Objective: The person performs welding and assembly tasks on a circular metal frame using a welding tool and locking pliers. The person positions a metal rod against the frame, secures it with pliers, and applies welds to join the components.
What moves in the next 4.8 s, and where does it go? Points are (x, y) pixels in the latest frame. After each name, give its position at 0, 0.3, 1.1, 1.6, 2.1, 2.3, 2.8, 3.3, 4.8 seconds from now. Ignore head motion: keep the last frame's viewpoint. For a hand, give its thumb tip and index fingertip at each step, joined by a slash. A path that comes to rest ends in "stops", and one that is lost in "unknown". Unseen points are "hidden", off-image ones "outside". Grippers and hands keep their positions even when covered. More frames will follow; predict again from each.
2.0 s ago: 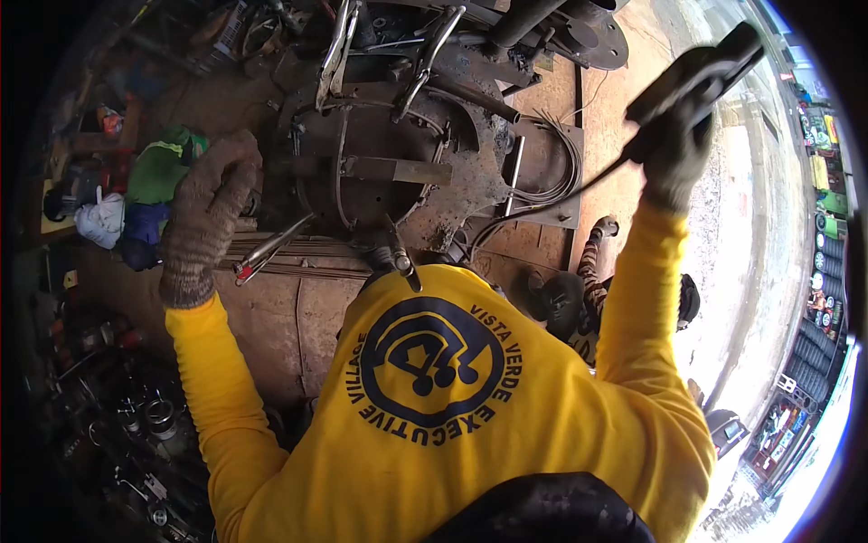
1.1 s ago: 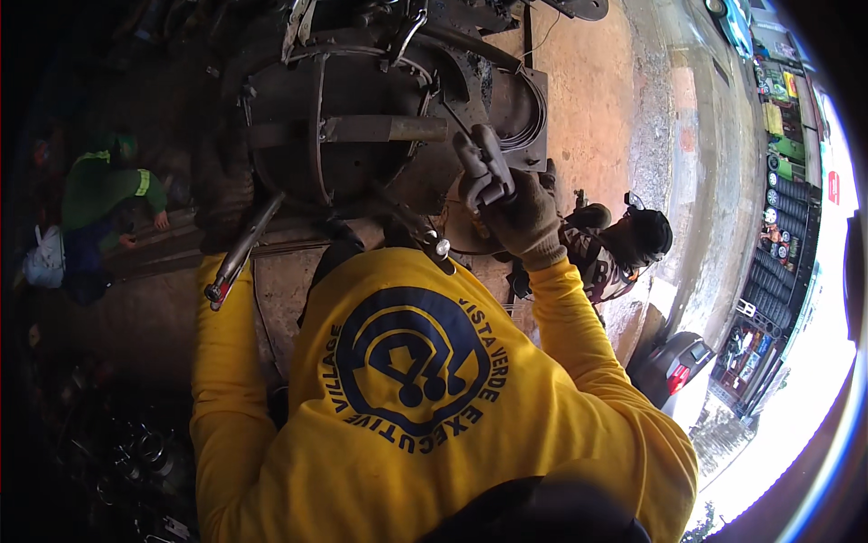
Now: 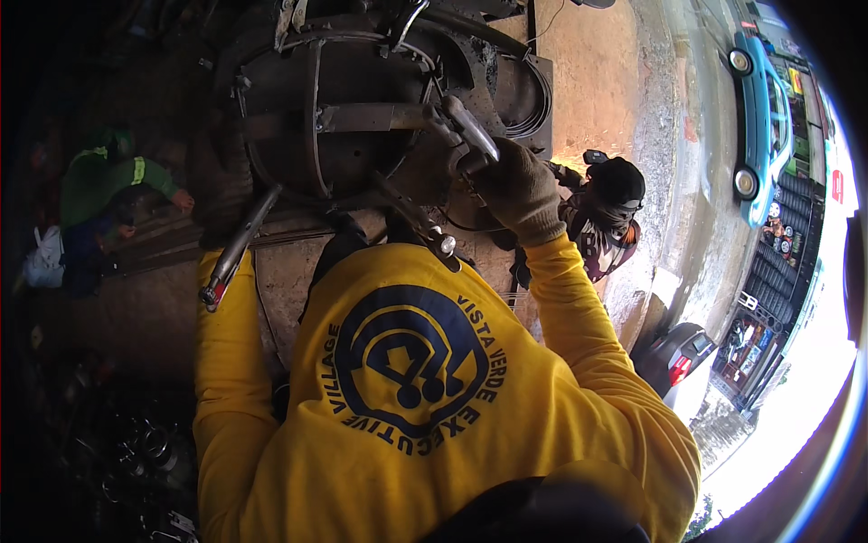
welding electrode holder: (465, 133) (467, 130) (473, 141) (488, 163) (471, 127) (471, 125) (478, 128) (481, 127) (463, 129)
left hand: (234, 126)/(213, 111) (237, 124)/(217, 108) (231, 134)/(213, 120) (228, 138)/(211, 126) (230, 110)/(218, 101) (240, 110)/(229, 100) (234, 112)/(221, 106) (229, 119)/(211, 109) (236, 126)/(220, 117)
right hand: (476, 170)/(488, 145) (476, 168)/(490, 141) (483, 180)/(492, 141) (494, 190)/(505, 158) (471, 166)/(488, 139) (473, 162)/(491, 134) (478, 168)/(498, 139) (484, 166)/(502, 138) (467, 166)/(481, 139)

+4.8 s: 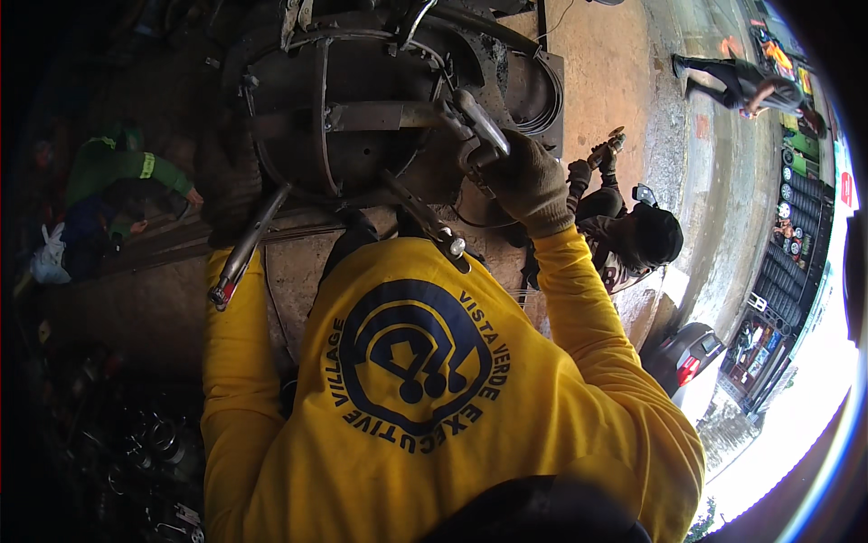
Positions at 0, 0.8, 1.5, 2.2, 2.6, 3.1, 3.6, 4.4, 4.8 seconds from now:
welding electrode holder: (479, 125) (500, 128) (609, 95) hidden hidden hidden hidden hidden hidden
left hand: (243, 122)/(226, 113) (244, 119)/(232, 110) (242, 120)/(223, 111) (240, 118)/(226, 108) (238, 122)/(224, 113) (241, 115)/(241, 116) (250, 115)/(246, 110) (254, 117)/(236, 100) (254, 117)/(236, 100)
right hand: (484, 163)/(498, 135) (490, 163)/(509, 136) (582, 131)/(600, 110) unknown

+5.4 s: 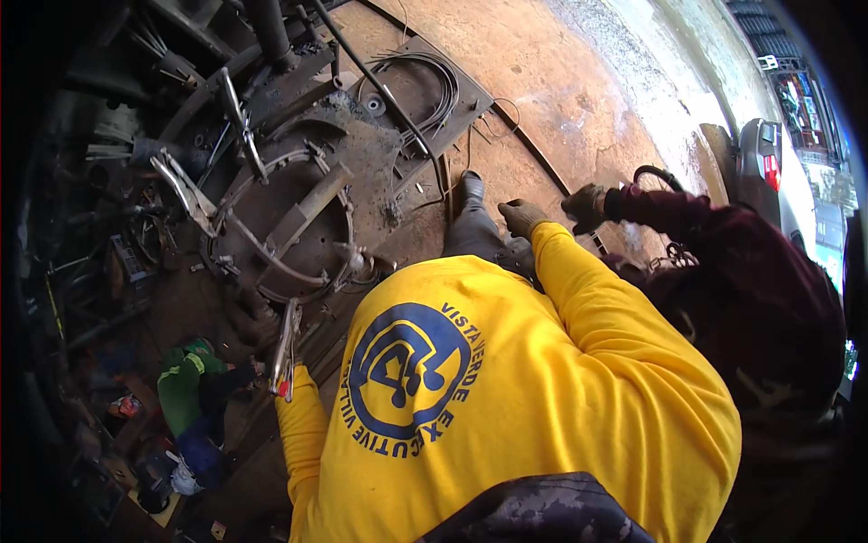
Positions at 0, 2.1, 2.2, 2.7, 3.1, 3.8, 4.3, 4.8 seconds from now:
single thin metal rod: hidden (479, 136) (479, 136) (479, 136) (479, 136) hidden hidden (462, 125)
left hand: (243, 291)/(227, 290) (527, 209)/(521, 216) (531, 187)/(526, 196) (541, 153)/(536, 165) (510, 115)/(509, 125) (465, 116)/(461, 122) (465, 131)/(462, 141) (465, 126)/(461, 134)
right hand: (499, 205)/(504, 212) (587, 91)/(586, 99) (583, 86)/(581, 92) (561, 98)/(559, 101) (538, 112)/(536, 117) (542, 104)/(538, 112) stops

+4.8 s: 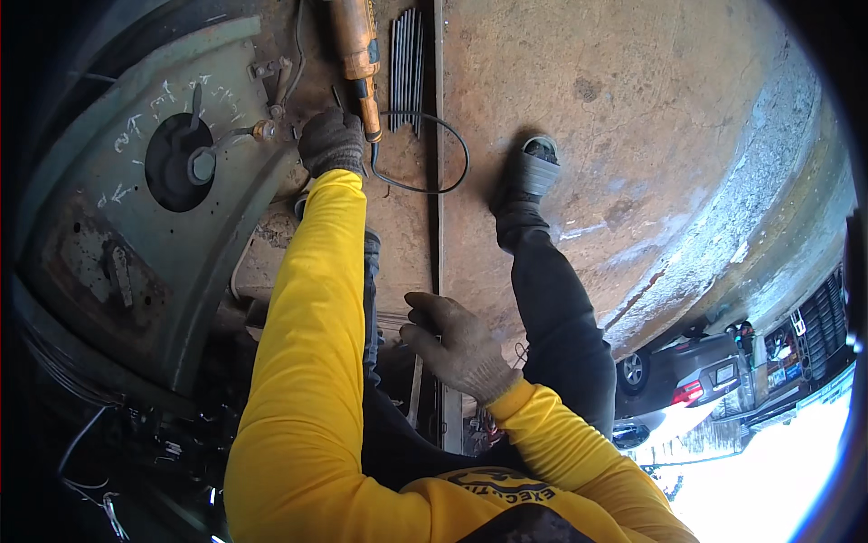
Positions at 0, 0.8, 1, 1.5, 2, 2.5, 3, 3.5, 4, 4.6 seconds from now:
orange angle grinder: (355, 43) (355, 43) (355, 43) (355, 43) (330, 33) (335, 24) (394, 86) (180, 444) (83, 384) (81, 333)
single thin metal rod: (340, 111) (339, 126) (338, 133) (467, 238) (463, 246) (468, 248) (551, 235) (517, 212) (491, 220) (476, 236)
left hand: (351, 112)/(337, 118) (339, 119)/(332, 116) (352, 161)/(349, 152) (401, 92)/(366, 77) (344, 71)/(301, 62) (369, 46)/(312, 50) (415, 138)/(377, 116) (260, 507)/(205, 457) (90, 386)/(98, 382) (88, 336)/(93, 335)
right hand: (410, 330)/(419, 297) (407, 322)/(417, 291) (416, 307)/(439, 262) (445, 279)/(435, 271) (436, 290)/(424, 280) (439, 292)/(427, 277) (512, 241)/(496, 222) (482, 212)/(463, 193) (457, 219)/(440, 205) (447, 235)/(431, 219)

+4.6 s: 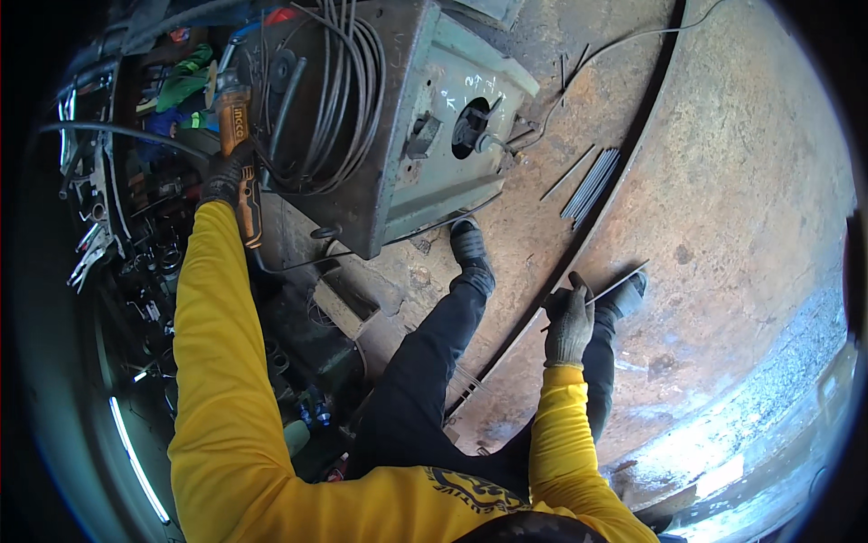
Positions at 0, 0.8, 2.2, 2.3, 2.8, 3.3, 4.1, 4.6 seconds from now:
single thin metal rod: (597, 296) (600, 303) (611, 309) (610, 310) (607, 312) (603, 302) (418, 339) (215, 359)
bundle of short metal rods: (591, 187) (591, 187) (596, 181) (596, 179) (592, 176) (587, 213) (269, 283) (134, 299)
left hand: (248, 141)/(242, 149) (569, 245)/(569, 231) (588, 199)/(577, 189) (587, 196)/(577, 188) (582, 192)/(574, 186) (586, 248)/(578, 246) (349, 332)/(371, 303) (147, 317)/(172, 286)
right hand: (582, 286)/(572, 275) (587, 291)/(574, 282) (591, 302)/(578, 292) (590, 302)/(578, 292) (587, 305)/(575, 294) (576, 304)/(575, 293) (377, 427)/(405, 364) (215, 391)/(233, 348)

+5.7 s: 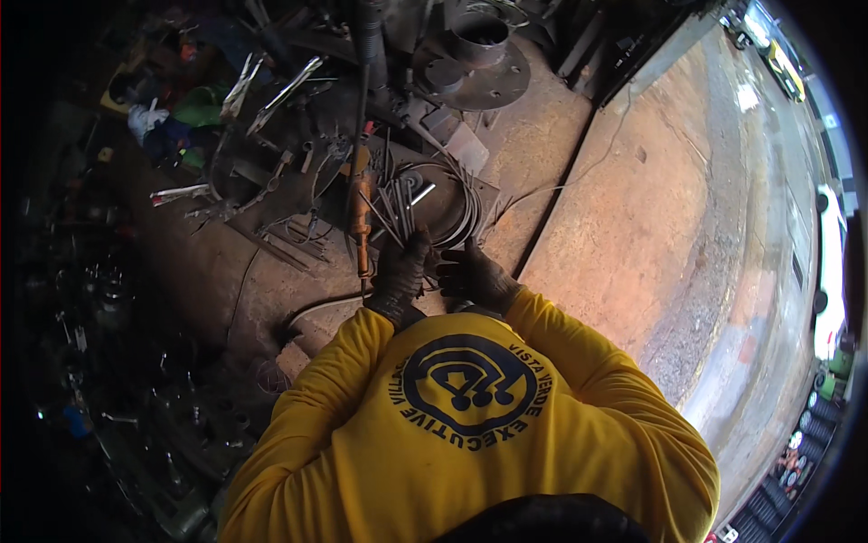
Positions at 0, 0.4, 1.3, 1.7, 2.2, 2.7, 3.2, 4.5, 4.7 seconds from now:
bundle of short metal rods: (401, 220) (425, 212) (434, 207) (435, 209) (428, 209) (433, 215) (432, 212) (429, 219) (424, 203)
left hand: (427, 230)/(426, 243) (434, 228)/(429, 233) (426, 214)/(423, 211) (425, 203)/(419, 203) (416, 199)/(403, 194) (405, 193)/(399, 187) (408, 196)/(404, 189) (418, 211)/(420, 195) (419, 208)/(420, 194)
right hand: (467, 237)/(438, 255) (489, 262)/(480, 269) (539, 371)/(536, 375) (556, 378)/(552, 383) (552, 344)/(547, 348) (560, 356)/(555, 361) (559, 345)/(556, 349) (519, 328)/(522, 329) (497, 298)/(501, 296)

